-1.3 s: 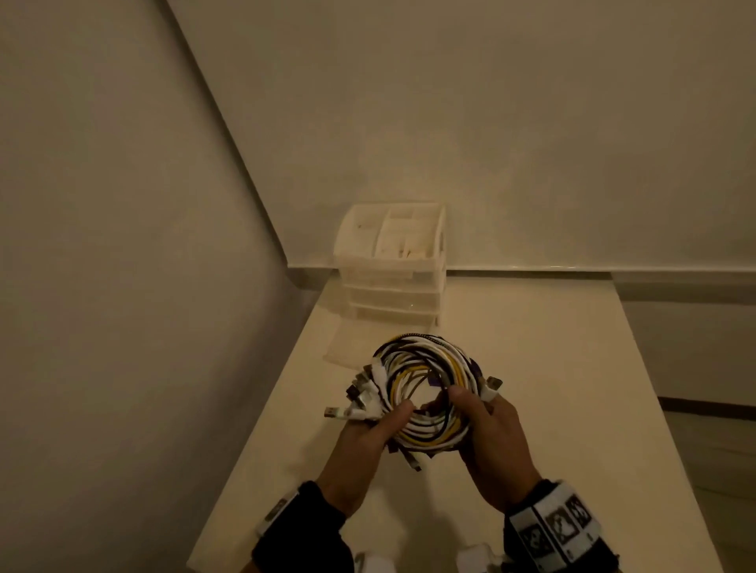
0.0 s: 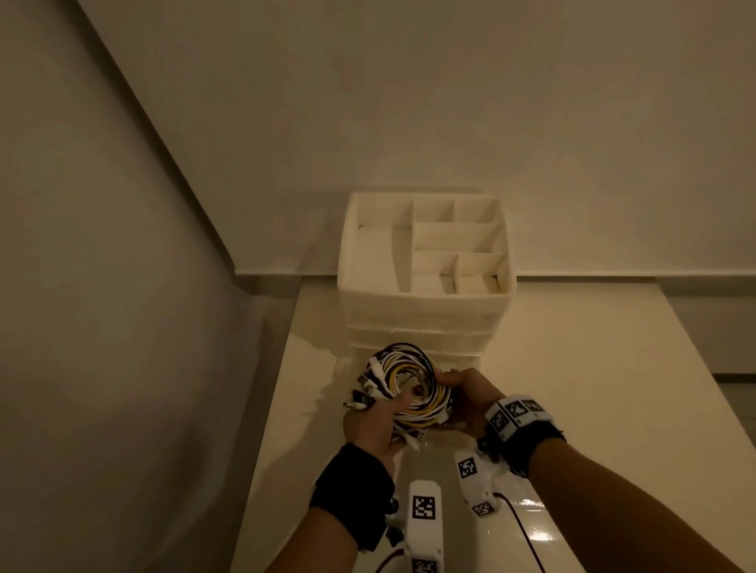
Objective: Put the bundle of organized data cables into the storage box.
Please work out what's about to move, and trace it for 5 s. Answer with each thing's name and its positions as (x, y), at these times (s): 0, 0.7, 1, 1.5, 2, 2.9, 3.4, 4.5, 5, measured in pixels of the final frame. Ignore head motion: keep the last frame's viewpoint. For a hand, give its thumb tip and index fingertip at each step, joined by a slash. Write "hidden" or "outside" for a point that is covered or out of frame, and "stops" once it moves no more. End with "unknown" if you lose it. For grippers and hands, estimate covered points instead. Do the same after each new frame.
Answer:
clear plastic drawer: (413, 396) (413, 396) (413, 396) (413, 396) (413, 396) (413, 396) (413, 396) (402, 390) (405, 383)
left hand: (415, 399)/(406, 399) (392, 376)/(377, 385) (384, 374)/(368, 382) (387, 405)/(378, 362) (385, 400)/(381, 362) (384, 386)/(372, 349) (341, 361)/(333, 321) (343, 368)/(353, 333) (316, 383)/(334, 334)
right hand: (429, 379)/(418, 388) (428, 374)/(440, 351) (401, 401)/(395, 362) (397, 408)/(397, 372) (394, 405)/(405, 367) (401, 400)/(414, 359) (461, 381)/(481, 338) (457, 360)/(465, 333) (488, 401)/(475, 340)

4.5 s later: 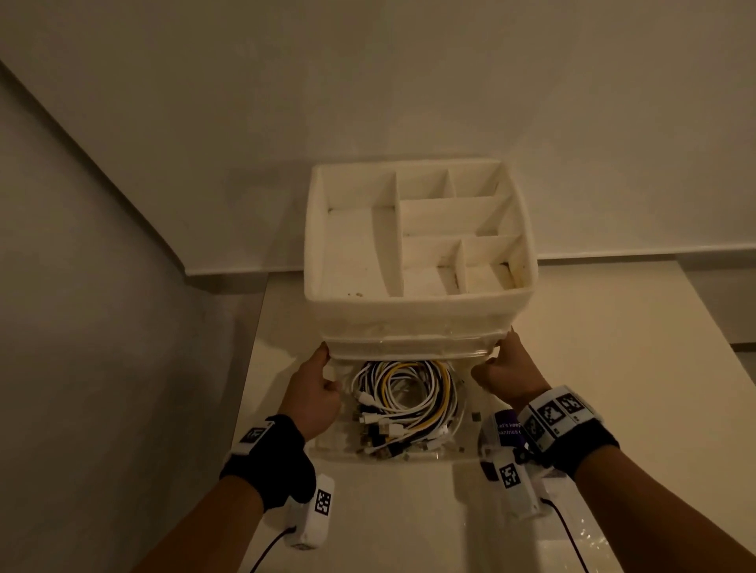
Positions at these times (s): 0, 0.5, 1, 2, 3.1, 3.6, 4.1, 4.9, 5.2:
coiled bundle of data cables: (406, 403) (406, 403) (411, 386) (418, 374) (419, 367) (412, 363) (413, 361) (408, 362) (417, 362)
clear plastic drawer: (404, 410) (406, 402) (414, 397) (419, 380) (422, 374) (422, 369) stops
left hand: (331, 386)/(341, 342) (299, 408)/(317, 345) (350, 433)/(333, 337) (402, 362)/(344, 340) (380, 391)/(351, 345) (382, 376)/(348, 353) (406, 361)/(344, 339) (416, 366)/(341, 337) (406, 357)/(339, 338)
right hand: (470, 373)/(476, 337) (509, 421)/(490, 346) (491, 436)/(488, 342) (461, 403)/(486, 343) (474, 386)/(493, 340) (474, 371)/(494, 344) (475, 383)/(495, 342) (478, 375)/(495, 343) (474, 375)/(494, 343)

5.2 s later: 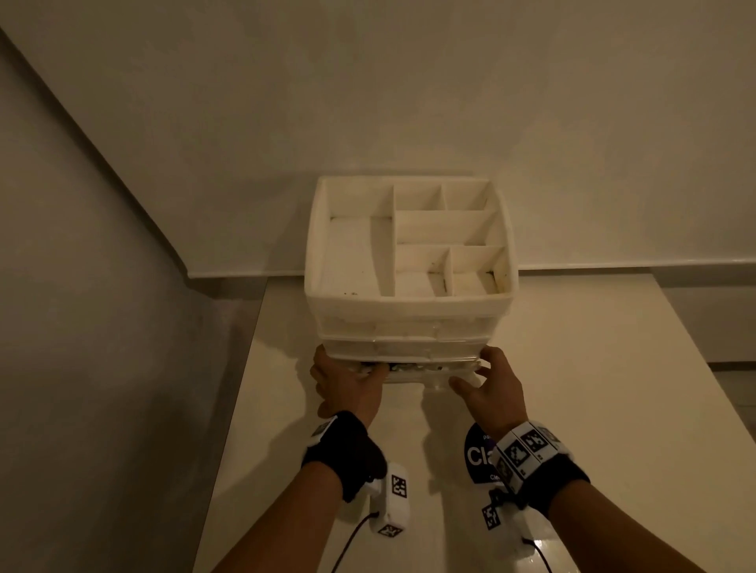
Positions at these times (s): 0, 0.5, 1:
left hand: (389, 361)/(327, 343) (353, 369)/(338, 360) (350, 364)/(338, 359)
right hand: (452, 380)/(470, 350) (468, 369)/(479, 351) (467, 365)/(477, 351)

